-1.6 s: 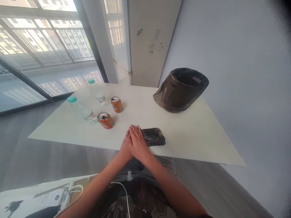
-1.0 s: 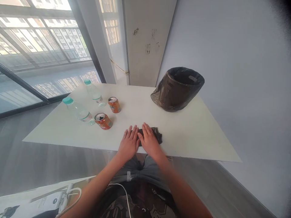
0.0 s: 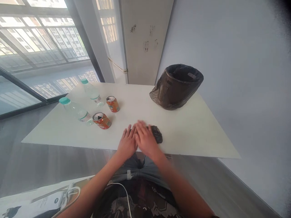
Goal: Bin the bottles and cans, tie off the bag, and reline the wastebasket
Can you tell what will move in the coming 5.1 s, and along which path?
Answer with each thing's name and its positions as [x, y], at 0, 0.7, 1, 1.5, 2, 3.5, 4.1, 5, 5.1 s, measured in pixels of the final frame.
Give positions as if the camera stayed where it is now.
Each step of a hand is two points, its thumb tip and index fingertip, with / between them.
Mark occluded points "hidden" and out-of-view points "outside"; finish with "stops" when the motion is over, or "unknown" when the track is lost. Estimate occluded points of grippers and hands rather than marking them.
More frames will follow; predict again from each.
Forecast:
folded black trash bag: [152, 134] [149, 134] [148, 134] [147, 135] [147, 135] [143, 136] stops
left hand: [137, 140]/[138, 129] [137, 138]/[137, 128] [138, 138]/[137, 128] [138, 138]/[137, 128] [138, 138]/[137, 128] [138, 138]/[137, 127] [124, 133]/[124, 128] [130, 138]/[124, 137] [131, 141]/[125, 141]

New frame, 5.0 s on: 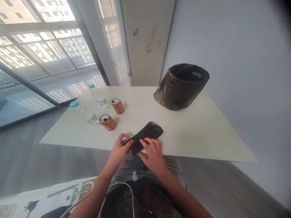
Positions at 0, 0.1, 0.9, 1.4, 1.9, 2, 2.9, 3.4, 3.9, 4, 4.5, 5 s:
folded black trash bag: [145, 136] [146, 137] [156, 138] [157, 135] [157, 134] [157, 135] [155, 135] [154, 137] [182, 134] [204, 136] [220, 137] [225, 140]
left hand: [134, 139]/[129, 138] [135, 142]/[130, 142] [144, 148]/[151, 142] [151, 141]/[150, 137] [148, 137]/[148, 134] [148, 138]/[148, 135] [156, 148]/[155, 133] [138, 135]/[142, 132] [136, 137]/[142, 133] [137, 136]/[142, 133] [139, 135]/[142, 133] [139, 135]/[142, 134]
right hand: [140, 151]/[141, 140] [147, 149]/[144, 140] [163, 149]/[156, 145] [165, 138]/[166, 133] [162, 137]/[165, 132] [162, 138]/[165, 132] [160, 139]/[158, 127] [159, 131]/[163, 128] [190, 131]/[193, 130] [213, 135]/[218, 135] [218, 138]/[224, 132] [218, 134]/[225, 128]

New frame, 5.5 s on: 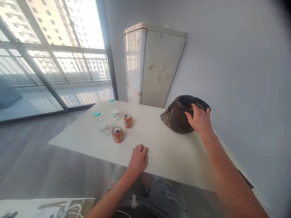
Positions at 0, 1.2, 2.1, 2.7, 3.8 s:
clear bottle with teal cap: [114, 110] [114, 110] [114, 110] [114, 111] [167, 121]
small round wastebasket: [184, 115] [167, 127] stops
translucent black bin liner: [183, 111] [168, 123] stops
left hand: [144, 155]/[147, 153] [105, 121]/[94, 117] [169, 103]/[163, 96] [117, 104]/[109, 99] [153, 113]/[152, 111]
right hand: [188, 112]/[190, 106] [187, 141]/[187, 143] [182, 144]/[183, 147] stops

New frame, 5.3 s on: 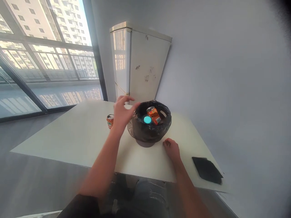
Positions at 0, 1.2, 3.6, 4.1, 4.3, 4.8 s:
orange soda can: [110, 121] [158, 114] [164, 119] hidden hidden hidden
translucent black bin liner: [151, 124] [151, 124] hidden hidden [154, 100] [155, 100]
left hand: [137, 103]/[133, 102] [153, 97]/[149, 105] unknown

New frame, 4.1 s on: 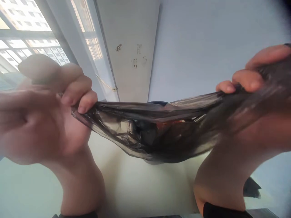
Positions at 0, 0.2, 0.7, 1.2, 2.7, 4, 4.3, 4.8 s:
translucent black bin liner: hidden [163, 126] [163, 129] [163, 134] [166, 136] [162, 135] [157, 132] [158, 139]

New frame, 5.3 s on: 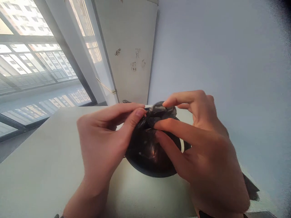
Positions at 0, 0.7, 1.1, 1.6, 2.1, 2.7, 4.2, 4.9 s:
translucent black bin liner: [152, 138] [145, 139] [150, 144] [137, 158] [138, 150] [132, 150] [155, 140] [151, 144]
left hand: [144, 114]/[143, 108] [144, 109]/[144, 110] [137, 113]/[141, 114] [130, 127]/[136, 107] [115, 123]/[130, 111] [65, 89]/[102, 91] [151, 123]/[162, 126] [152, 122]/[154, 118]
right hand: [165, 131]/[159, 138] [165, 146]/[164, 150] [190, 134]/[201, 151] [154, 151]/[157, 127] [169, 155]/[185, 157] [266, 128]/[209, 123] [148, 117]/[164, 117] [164, 107]/[155, 114]

